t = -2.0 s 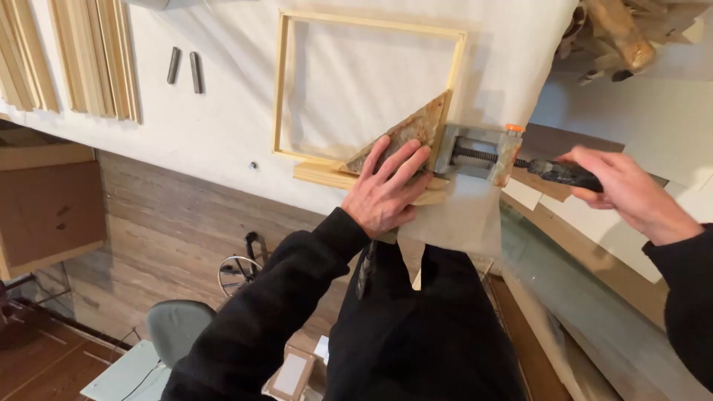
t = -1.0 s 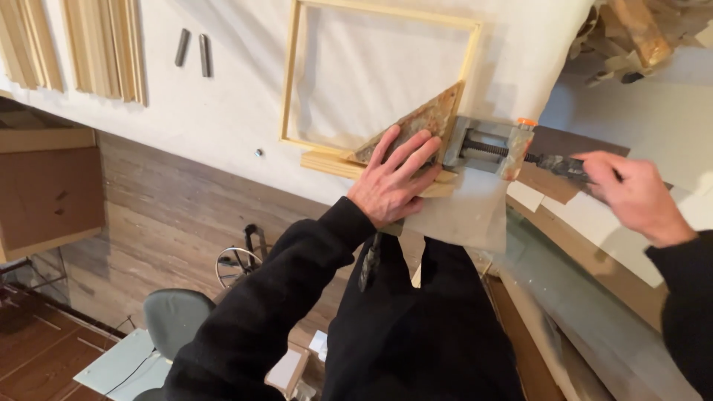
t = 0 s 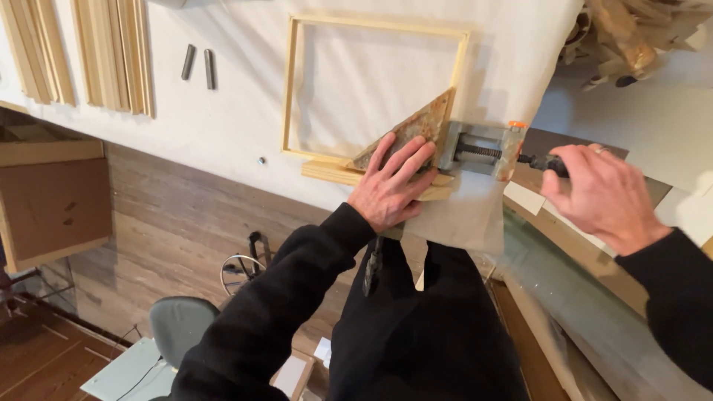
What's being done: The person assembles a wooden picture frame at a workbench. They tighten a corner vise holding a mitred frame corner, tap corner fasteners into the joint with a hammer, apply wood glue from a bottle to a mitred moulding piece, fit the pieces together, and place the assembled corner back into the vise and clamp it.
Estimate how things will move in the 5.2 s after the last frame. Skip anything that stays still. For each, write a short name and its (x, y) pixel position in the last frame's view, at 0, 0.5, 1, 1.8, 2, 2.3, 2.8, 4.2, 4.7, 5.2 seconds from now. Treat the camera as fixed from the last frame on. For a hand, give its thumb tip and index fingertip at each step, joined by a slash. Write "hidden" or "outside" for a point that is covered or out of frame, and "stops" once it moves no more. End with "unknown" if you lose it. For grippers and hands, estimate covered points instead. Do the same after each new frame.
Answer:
rectangular light wooden frame: (374, 95) (374, 95) (374, 95) (374, 95) (374, 95) (374, 95) (374, 95) (387, 78) stops
black vise screw handle: (563, 166) (551, 164) (576, 154) stops
black vise screw handle: (372, 271) (372, 271) (372, 271) (360, 265) (353, 275) (353, 271) hidden hidden hidden hidden
mitred wooden spacer strip: (356, 179) (356, 179) (356, 179) (356, 179) (356, 179) (356, 179) (370, 170) (357, 166) stops
left hand: (415, 205)/(433, 172) (412, 204)/(429, 170) (412, 203)/(423, 165) (410, 186)/(426, 156) (408, 187)/(426, 157) (408, 183)/(425, 150) (325, 129)/(348, 107) (323, 141)/(338, 137) stops
right hand: (550, 171)/(557, 163) (541, 172)/(562, 176) (407, 276)/(394, 275) (355, 256)/(371, 264) (365, 273)/(356, 265) (349, 268)/(369, 266) (349, 191)/(426, 182) (368, 193)/(418, 175) (368, 194)/(420, 176) (419, 173)/(448, 172)

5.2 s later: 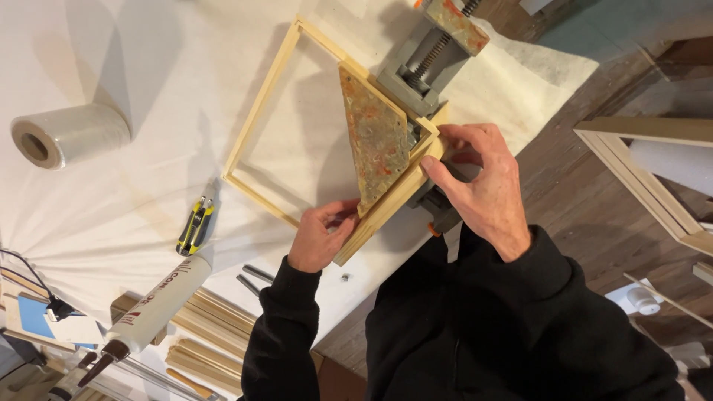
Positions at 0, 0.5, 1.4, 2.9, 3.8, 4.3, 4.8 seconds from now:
black vise screw handle: hidden hidden (505, 246) (499, 252) (494, 249) (475, 246) (482, 259)
mitred wooden spacer strip: (390, 203) (391, 201) (393, 203) (386, 205) (386, 208) (387, 229) (387, 229)
left hand: (354, 217)/(360, 201) (353, 217)/(360, 202) (352, 218)/(360, 202) (348, 222)/(354, 207) (347, 223)/(350, 207) (405, 202)/(394, 165) (432, 219)/(409, 181)
right hand: (425, 160)/(443, 129) (431, 145)/(449, 132) (463, 152)/(449, 145) (485, 263)/(505, 238) (494, 258)/(491, 230) (464, 242)/(473, 235) (497, 258)/(500, 217)

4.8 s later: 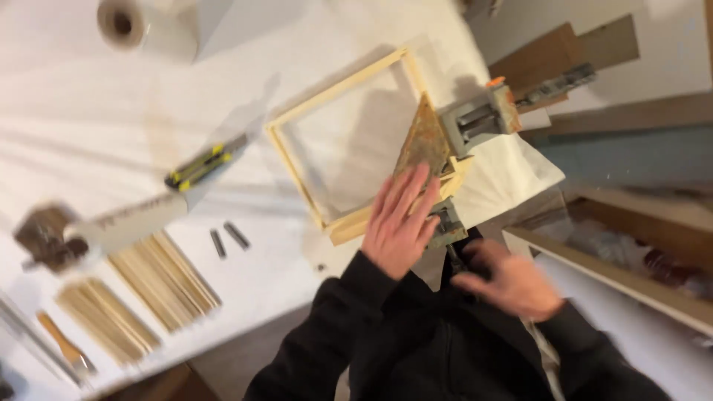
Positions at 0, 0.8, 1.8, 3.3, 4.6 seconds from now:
black vise screw handle: (563, 84) (536, 102) (540, 79) stops
black vise screw handle: (459, 267) (463, 272) (446, 334) hidden hidden
small metal clump of fasteners: (321, 267) (321, 267) (327, 286) (394, 320) (316, 261)
left hand: (436, 218)/(435, 177) (473, 257)/(473, 267) (330, 285)/(325, 282) (367, 353)/(375, 340) (355, 376)/(339, 387)
right hand: (463, 276)/(472, 244) (532, 104)/(534, 88) (430, 294)/(415, 277) (377, 366)/(367, 360) (396, 310)/(387, 319)

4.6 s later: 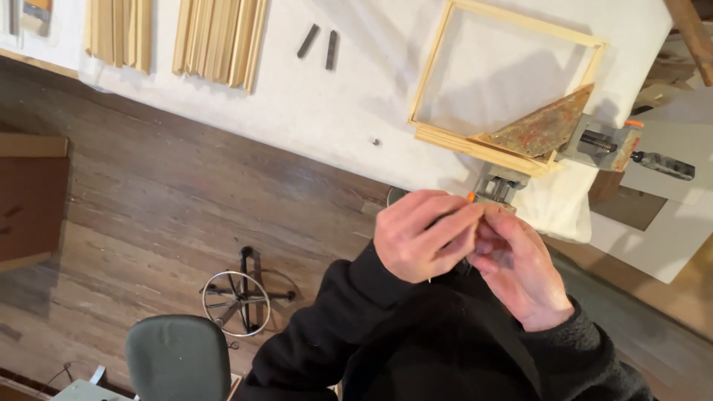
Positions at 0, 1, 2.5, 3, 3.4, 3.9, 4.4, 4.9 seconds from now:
wooden-handled hammer: (693, 39) (693, 39) hidden (636, 137) (607, 141) (606, 138) (612, 144) (607, 240)
tiny metal nail: (479, 218) (588, 254) hidden (595, 176) (583, 172) (579, 172) hidden hidden
left hand: (469, 216)/(474, 205) (551, 265)/(557, 264) (568, 183)/(570, 177) (568, 182)/(571, 177) (567, 184)/(571, 174) (570, 183)/(575, 173) (570, 186)/(575, 176) (565, 184)/(570, 178)
right hand: (498, 213)/(479, 215) (598, 253)/(583, 261) unknown

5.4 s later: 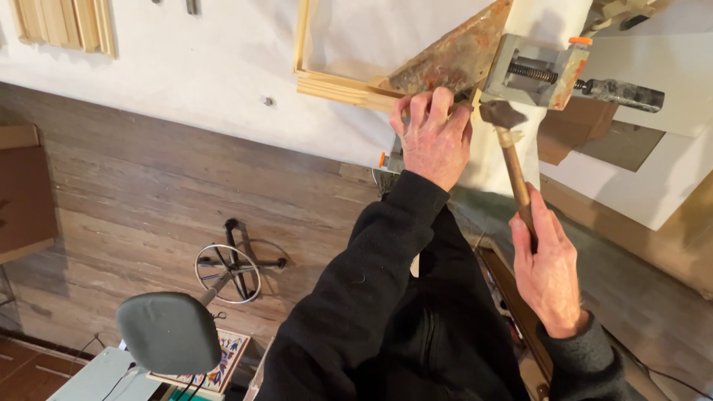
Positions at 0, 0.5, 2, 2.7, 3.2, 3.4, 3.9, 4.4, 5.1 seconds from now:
wooden-handled hammer: (516, 178) (551, 193) (525, 204) (521, 193) (510, 182) (534, 181) (506, 175) outside outside
black vise screw handle: (627, 95) (627, 95) (627, 95) (627, 95) (627, 95) (627, 95) (627, 95) (627, 95) (605, 102)
left hand: (466, 121)/(466, 111) (467, 124)/(468, 117) (454, 125)/(462, 40) (453, 123)/(462, 37) (449, 122)/(459, 38) (450, 124)/(459, 38) (451, 122)/(461, 36) (455, 178)/(409, 114) (428, 206)/(408, 221)
right hand: (516, 219)/(530, 183) (540, 235)/(556, 199) (521, 239)/(531, 236) (516, 230)/(529, 235) (519, 222)/(530, 228) (525, 225)/(534, 220) (519, 218)/(533, 219) outside (590, 130)/(612, 124)

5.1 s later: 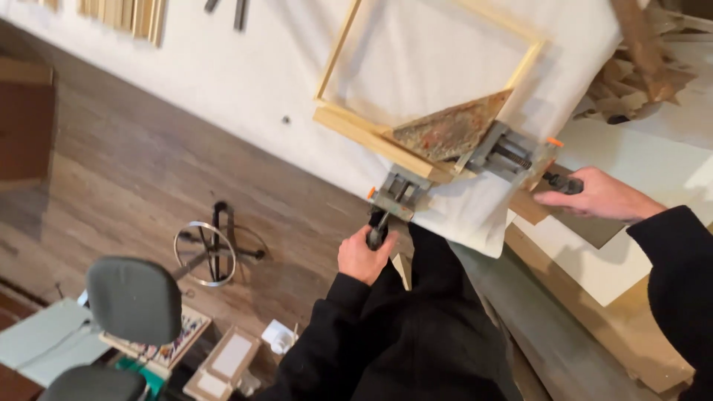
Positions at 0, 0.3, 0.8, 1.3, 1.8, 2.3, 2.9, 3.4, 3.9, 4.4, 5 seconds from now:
rectangular light wooden frame: (426, 65) (426, 65) (426, 65) (426, 65) (426, 65) (426, 65) (426, 65) (426, 65) (426, 65) (414, 66) (362, 99)
mottled triangular plate: (453, 129) (453, 129) (453, 129) (453, 129) (453, 129) (453, 129) (453, 129) (462, 114) (419, 62) (383, 73) (383, 73)
black vise screw handle: (565, 184) (565, 178) (588, 183) (597, 182) (587, 178) (589, 185) (592, 185) (578, 176) (586, 180) stops
black vise screw handle: (378, 235) (376, 233) (373, 242) (378, 248) (378, 243) (373, 246) hidden hidden (373, 261) stops
left hand: (394, 232)/(375, 241) (388, 233)/(378, 242) (387, 246)/(369, 233) (374, 231)/(394, 245) (377, 248)/(377, 246) (378, 248)/(373, 243) (434, 169)/(392, 120) (448, 153)/(434, 85) (402, 103)/(399, 44) (389, 113)/(368, 112) (132, 86)/outside
right hand: (549, 204)/(569, 203) (555, 186)/(574, 197) (606, 167)/(575, 205) (577, 188)/(600, 174) (606, 175)/(595, 183) (575, 197)/(601, 179) (584, 195)/(597, 178) (601, 181)/(609, 165) (560, 89)/(578, 63) (523, 17)/(524, 6) (570, 127)/(535, 136)

